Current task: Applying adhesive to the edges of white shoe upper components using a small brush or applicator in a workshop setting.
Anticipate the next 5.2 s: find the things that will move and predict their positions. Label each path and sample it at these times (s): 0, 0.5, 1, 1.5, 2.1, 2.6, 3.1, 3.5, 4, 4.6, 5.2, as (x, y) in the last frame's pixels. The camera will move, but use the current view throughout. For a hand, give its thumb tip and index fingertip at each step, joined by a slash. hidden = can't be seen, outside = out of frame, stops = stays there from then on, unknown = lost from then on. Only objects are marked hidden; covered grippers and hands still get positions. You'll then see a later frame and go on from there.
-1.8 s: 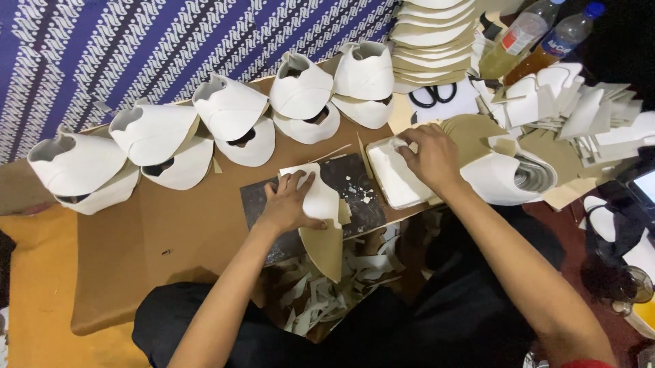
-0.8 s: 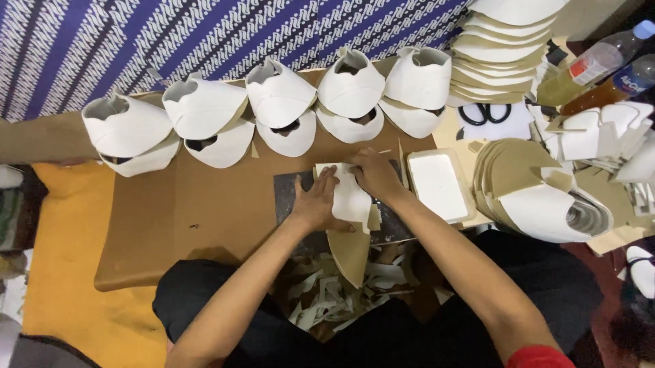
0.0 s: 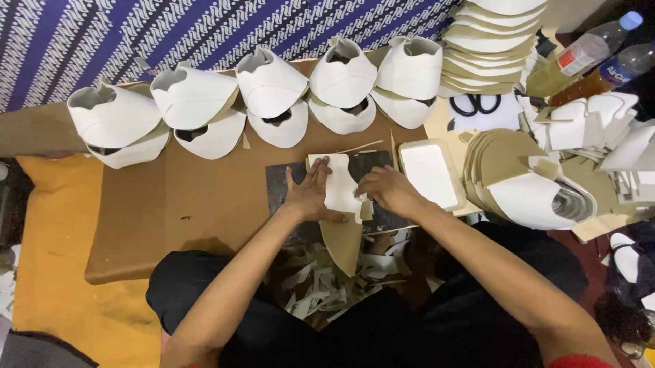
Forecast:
small glue applicator sponge: (362, 195) (355, 179) (360, 194) (353, 175) (341, 150) (346, 143) (361, 192) (440, 156) (439, 153) (436, 194) (349, 165)
right hand: (366, 190)/(359, 197) (356, 180)/(353, 175) (365, 199)/(360, 193) (352, 180)/(352, 174) (341, 152)/(342, 150) (353, 141)/(344, 137) (368, 193)/(360, 194) (445, 164)/(443, 156) (443, 159)/(443, 152) (432, 201)/(437, 193) (349, 167)/(349, 161)

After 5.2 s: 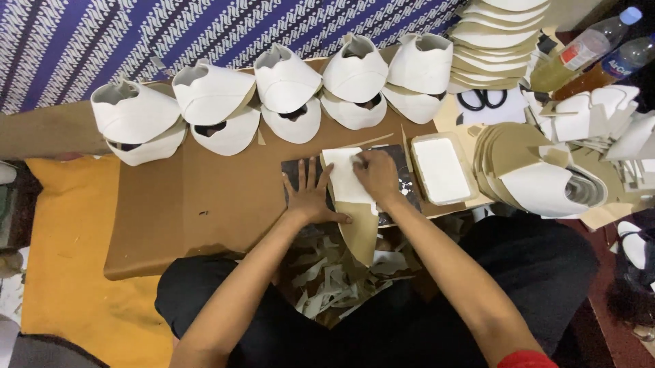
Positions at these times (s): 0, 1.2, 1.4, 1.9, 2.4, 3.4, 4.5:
small glue applicator sponge: (357, 162) (356, 194) (339, 192) (365, 176) (358, 179) (336, 187) (371, 175)
right hand: (357, 163)/(357, 158) (358, 186)/(358, 194) (338, 190)/(341, 195) (370, 180)/(365, 175) (361, 181)/(355, 178) (341, 189)/(333, 185) (376, 176)/(372, 170)

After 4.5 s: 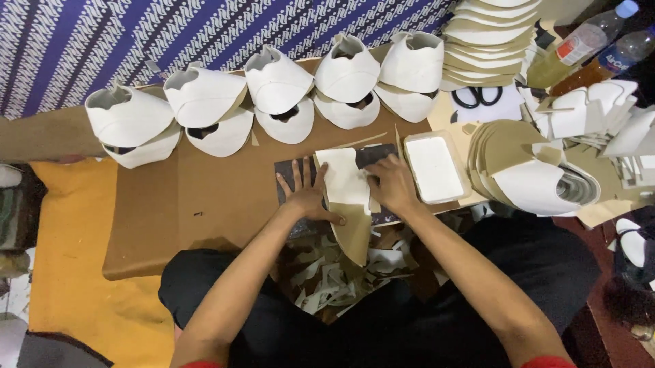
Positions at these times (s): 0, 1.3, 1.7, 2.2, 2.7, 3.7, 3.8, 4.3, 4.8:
small glue applicator sponge: (365, 175) (335, 173) (327, 199) (351, 141) (354, 180) (366, 187) (364, 178) (350, 160) (342, 149)
right hand: (370, 176)/(366, 170) (337, 175)/(336, 170) (331, 203)/(330, 196) (352, 144)/(354, 139) (356, 184)/(355, 178) (368, 191)/(366, 183) (364, 181)/(364, 174) (348, 167)/(351, 161) (345, 152)/(344, 147)

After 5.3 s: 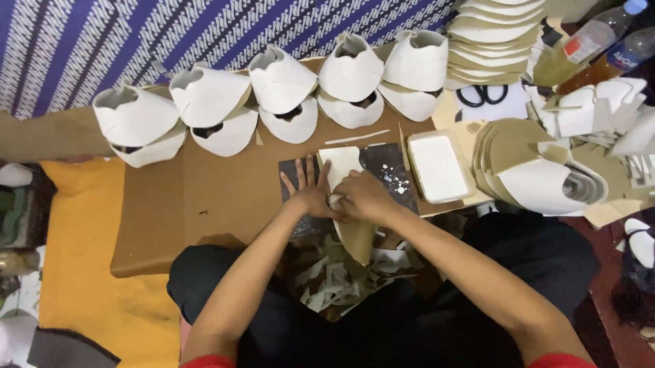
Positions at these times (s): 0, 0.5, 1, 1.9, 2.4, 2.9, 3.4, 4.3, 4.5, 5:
white and tan shoe upper: (351, 217) (351, 217) (353, 199) (359, 171) (390, 174) (448, 49) (440, 8) (440, 14) (437, 22) (447, 22)
small glue applicator sponge: (335, 199) (367, 172) (372, 177) (384, 168) (419, 160) (493, 44) outside (465, 19) (459, 25) (474, 23)
left hand: (347, 220)/(326, 161) (346, 221)/(324, 162) (343, 158)/(332, 166) (366, 204)/(369, 203) (332, 183)/(355, 184) (387, 61)/(371, 48) (399, 11)/(384, 6) (407, 40)/(388, 30) (408, 52)/(386, 42) (415, 55)/(396, 39)
right hand: (343, 199)/(335, 196) (372, 172)/(371, 169) (373, 182)/(373, 176) (390, 169)/(377, 171) (423, 167)/(416, 158) (492, 48)/(492, 42) outside (461, 21)/(462, 20) (458, 26)/(460, 25) (474, 28)/(480, 22)

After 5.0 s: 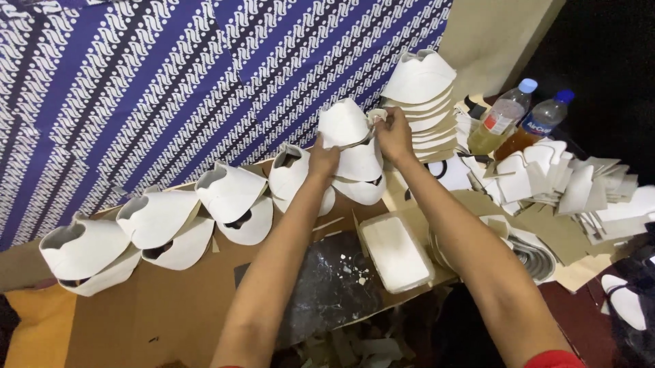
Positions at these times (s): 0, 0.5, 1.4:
white and tan shoe upper: (343, 124) (347, 130) (362, 140)
small glue applicator sponge: (377, 116) (388, 174) (400, 217)
left hand: (335, 146)/(320, 134) (339, 152)/(323, 128) (351, 121)/(352, 118)
right hand: (377, 120)/(382, 114) (383, 180)/(392, 170) (400, 224)/(402, 215)

